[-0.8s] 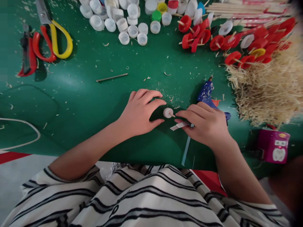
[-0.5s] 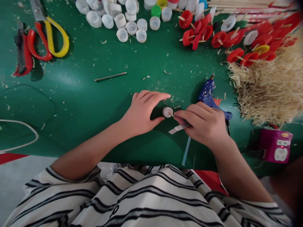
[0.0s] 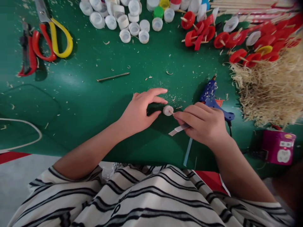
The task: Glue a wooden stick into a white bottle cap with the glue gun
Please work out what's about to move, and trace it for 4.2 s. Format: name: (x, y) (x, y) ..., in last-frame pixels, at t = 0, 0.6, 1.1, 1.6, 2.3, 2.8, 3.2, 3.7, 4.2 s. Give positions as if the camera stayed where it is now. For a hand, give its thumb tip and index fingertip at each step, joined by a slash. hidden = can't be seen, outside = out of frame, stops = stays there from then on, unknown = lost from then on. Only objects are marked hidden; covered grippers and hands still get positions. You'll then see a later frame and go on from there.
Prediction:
white bottle cap with wooden stick: (168, 110) (168, 110) (169, 109) (171, 116) (170, 119) (171, 124) (172, 128) stops
black utility knife: (181, 128) (182, 124) (184, 124) (192, 134) (199, 137) (196, 145) (197, 149) stops
left hand: (156, 110)/(166, 92) (160, 115)/(166, 98) (167, 114)/(167, 104) (168, 118)/(171, 111) (167, 122)/(170, 114) (168, 128)/(172, 118) (168, 130)/(173, 121) (169, 131)/(172, 122) (170, 132)/(173, 122)
right hand: (183, 115)/(174, 116) (178, 114)/(176, 113) (179, 111)/(177, 114) (182, 118)/(178, 120) (180, 123)/(179, 121) (181, 125)/(179, 125) (181, 128)/(178, 132) (182, 128)/(180, 130) (180, 130)/(182, 132)

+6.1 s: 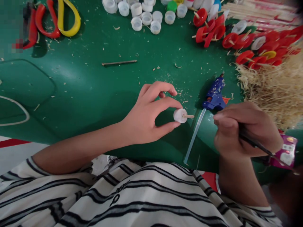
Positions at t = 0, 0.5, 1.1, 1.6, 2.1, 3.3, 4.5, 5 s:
black utility knife: hidden hidden (217, 141) (212, 145) (212, 143) (213, 142) (209, 144) (213, 147)

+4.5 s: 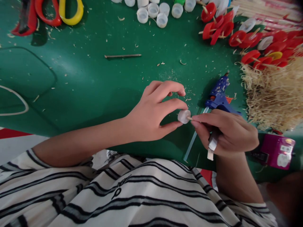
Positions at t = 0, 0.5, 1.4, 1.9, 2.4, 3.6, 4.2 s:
black utility knife: (213, 142) (216, 145) (210, 140) (214, 142) (212, 146) (214, 146) (222, 147)
right hand: (193, 118)/(194, 120) (193, 124)/(196, 124) (190, 120)/(194, 124) (194, 120)/(194, 126) (196, 122)/(194, 123) (196, 121)/(196, 125) (194, 125)/(200, 125)

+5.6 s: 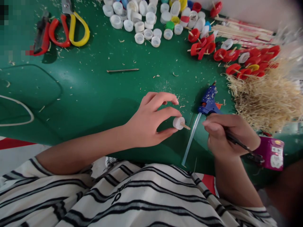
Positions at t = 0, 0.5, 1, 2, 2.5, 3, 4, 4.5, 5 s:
white bottle cap with wooden stick: (179, 123) (179, 122) (179, 121) (180, 123) (180, 124) (180, 123) (175, 105) (177, 109) (178, 111)
black utility knife: hidden (245, 141) (244, 140) (214, 144) (213, 144) (210, 142) (218, 140) (217, 143) (215, 142)
left hand: (174, 126)/(178, 119) (173, 125)/(179, 118) (174, 125)/(179, 117) (175, 128)/(180, 119) (175, 127)/(180, 119) (176, 128)/(180, 118) (175, 119)/(177, 101) (174, 129)/(179, 103) (175, 131)/(178, 105)

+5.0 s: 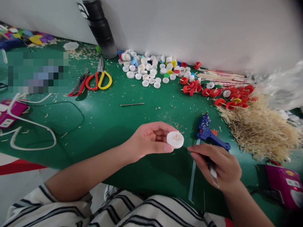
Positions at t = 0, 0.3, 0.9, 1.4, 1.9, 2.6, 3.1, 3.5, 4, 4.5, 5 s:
white bottle cap with wooden stick: (175, 139) (175, 139) (174, 136) (181, 146) (182, 145) (189, 142) (192, 139) (193, 139) (228, 122) (237, 114) (232, 115)
black utility knife: (213, 170) (212, 168) (212, 166) (205, 165) (202, 159) (210, 158) (212, 156) (213, 156) (257, 141) (261, 127) (255, 129)
left hand: (174, 157)/(175, 134) (175, 156)/(175, 134) (177, 150)/(175, 132) (181, 157)/(185, 141) (180, 154)/(186, 139) (174, 146)/(176, 147) (172, 146)/(173, 147) (173, 148)/(173, 149) (174, 152)/(174, 154) (175, 150)/(176, 153) (175, 149)/(173, 150)
right hand: (194, 152)/(189, 152) (194, 151)/(190, 152) (193, 151)/(188, 150) (183, 155)/(182, 142) (183, 152)/(181, 142) (189, 150)/(190, 140) (191, 147)/(192, 138) (192, 147)/(193, 137) (223, 129)/(228, 123) (231, 119)/(238, 115) (228, 121)/(234, 116)

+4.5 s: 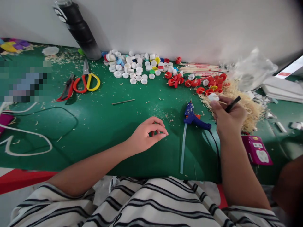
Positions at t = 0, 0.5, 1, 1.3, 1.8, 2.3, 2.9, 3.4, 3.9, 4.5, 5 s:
white bottle cap with wooden stick: (214, 98) (209, 99) (209, 100) (210, 100) (219, 95) (231, 80) (218, 72) (225, 75) (229, 78) (245, 74) (246, 74)
black utility knife: (231, 105) (226, 108) (225, 109) (227, 108) (236, 106) (252, 89) (238, 78) (250, 81) (251, 83) (264, 85) (264, 86)
left hand: (165, 134)/(167, 137) (166, 133)/(164, 135) (163, 130)/(163, 130) (159, 124)/(163, 121) (159, 123)/(163, 122) (158, 122)/(161, 123) (158, 123)/(161, 125) (160, 124)/(162, 126) stops
right hand: (209, 103)/(215, 99) (206, 105)/(211, 100) (206, 105)/(210, 99) (208, 106)/(212, 100) (215, 102)/(220, 96) (225, 85)/(235, 83) (213, 77)/(220, 75) (221, 80)/(230, 79) (225, 83)/(235, 82) (239, 77)/(248, 80) (241, 77)/(250, 79)

